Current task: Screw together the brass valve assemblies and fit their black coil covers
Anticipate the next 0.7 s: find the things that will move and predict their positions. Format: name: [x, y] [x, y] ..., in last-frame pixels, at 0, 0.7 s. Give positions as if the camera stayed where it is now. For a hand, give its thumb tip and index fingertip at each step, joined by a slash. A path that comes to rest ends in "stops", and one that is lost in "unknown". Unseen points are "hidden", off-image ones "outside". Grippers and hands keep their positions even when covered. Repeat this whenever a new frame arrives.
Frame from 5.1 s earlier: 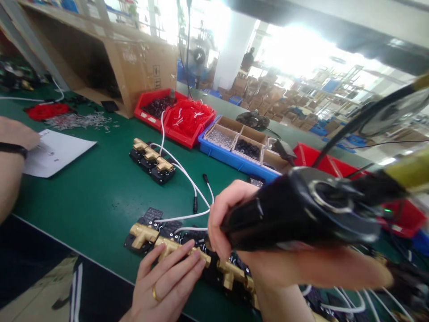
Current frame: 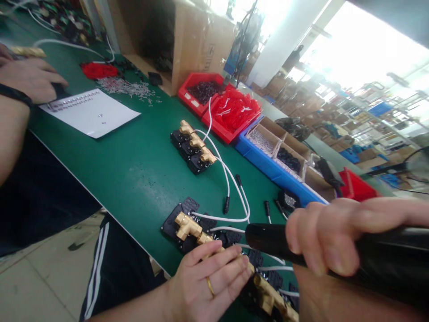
left hand: [234, 286]/[252, 273] [193, 255]/[211, 250]

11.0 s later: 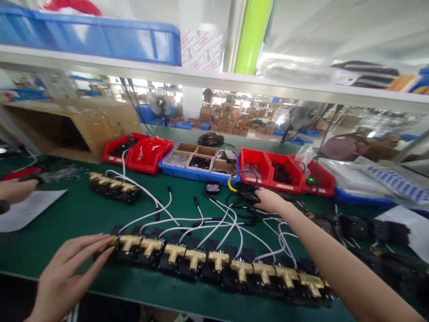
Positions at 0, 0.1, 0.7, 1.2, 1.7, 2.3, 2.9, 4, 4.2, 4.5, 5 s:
row of brass valves with black covers: [151, 250] [151, 250] [164, 253] [162, 255] [161, 239] [168, 231] [161, 234] [158, 234] stops
row of brass valves with black covers: [253, 276] [253, 276] [253, 276] [253, 276] [253, 276] [253, 276] [253, 276] [251, 270] [252, 271] [245, 266] [227, 252]
left hand: [103, 251]/[112, 237] [110, 251]/[119, 237] [141, 251]/[142, 234] [145, 255]/[145, 241] [158, 225]/[153, 226] [167, 213]/[164, 214] [191, 241]/[199, 220] [193, 247]/[209, 228] [187, 254]/[206, 236] [221, 275]/[224, 251] [227, 236]/[222, 234]
right hand: [253, 201]/[256, 196] [253, 201]/[255, 194] [160, 258]/[161, 233] [165, 251]/[171, 246] [169, 227]/[178, 225] [176, 217]/[184, 216] [225, 215]/[224, 211] [242, 277]/[233, 254] [243, 273]/[236, 251] [236, 270]/[233, 250] [235, 241]/[242, 239]

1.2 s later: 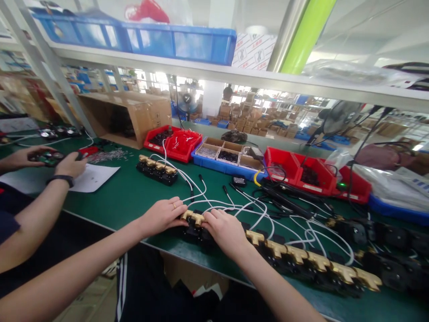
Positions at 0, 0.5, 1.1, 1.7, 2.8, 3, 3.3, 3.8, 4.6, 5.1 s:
row of brass valves with black covers: [201, 226] [198, 215] [201, 210] [200, 209] [200, 208] stops
row of brass valves with black covers: [287, 259] [287, 259] [287, 259] [287, 259] [280, 252] [281, 252] [275, 248] [257, 235] [249, 219] [253, 217]
pair of brass valves with black covers: [353, 281] [353, 281] [353, 281] [353, 281] [353, 281] [353, 281] [353, 281] [353, 281] [353, 281] [343, 269]
left hand: [188, 223]/[185, 214] [196, 203]/[189, 204] [200, 195]/[196, 196] [223, 221]/[230, 204] [226, 225]/[240, 212] [221, 229]/[239, 218] [252, 250]/[256, 232] [256, 221]/[250, 219] [257, 200]/[256, 201] [319, 269]/[321, 248]
right hand: [203, 224]/[206, 221] [203, 206]/[209, 207] [207, 200]/[212, 201] [263, 198]/[259, 197] [270, 257]/[265, 235] [271, 254]/[267, 233] [265, 250]/[263, 232] [264, 226]/[270, 226] [273, 196]/[273, 198] [338, 275]/[334, 248]

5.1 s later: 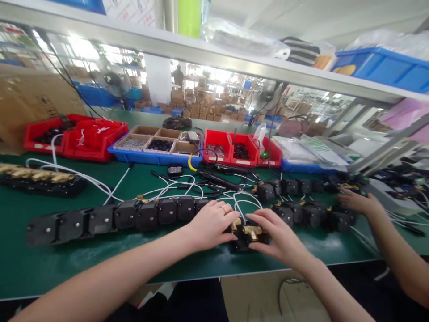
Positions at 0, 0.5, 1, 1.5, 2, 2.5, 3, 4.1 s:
pair of brass valves with black covers: [247, 235] [241, 221] [242, 210] [246, 209] [245, 211] [243, 210] [246, 211] [249, 213]
left hand: [236, 240]/[238, 220] [231, 211]/[229, 209] [225, 199]/[220, 198] [224, 221]/[235, 193] [229, 217]/[232, 198] [228, 213]/[231, 196] [228, 214]/[235, 196] [228, 217]/[236, 201]
right hand: [249, 239]/[247, 217] [233, 206]/[242, 209] [222, 195]/[228, 197] [243, 222]/[243, 191] [239, 222]/[244, 192] [239, 228]/[240, 227] [252, 217]/[253, 221] [249, 175]/[249, 170]

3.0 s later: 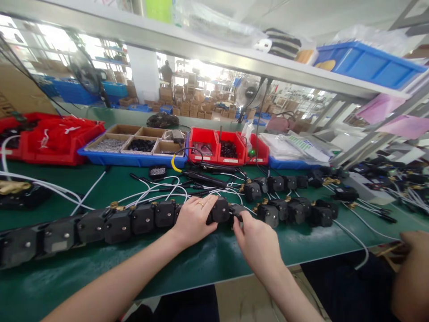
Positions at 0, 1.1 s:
right hand: [238, 219]/[239, 223] [235, 175]/[235, 169]

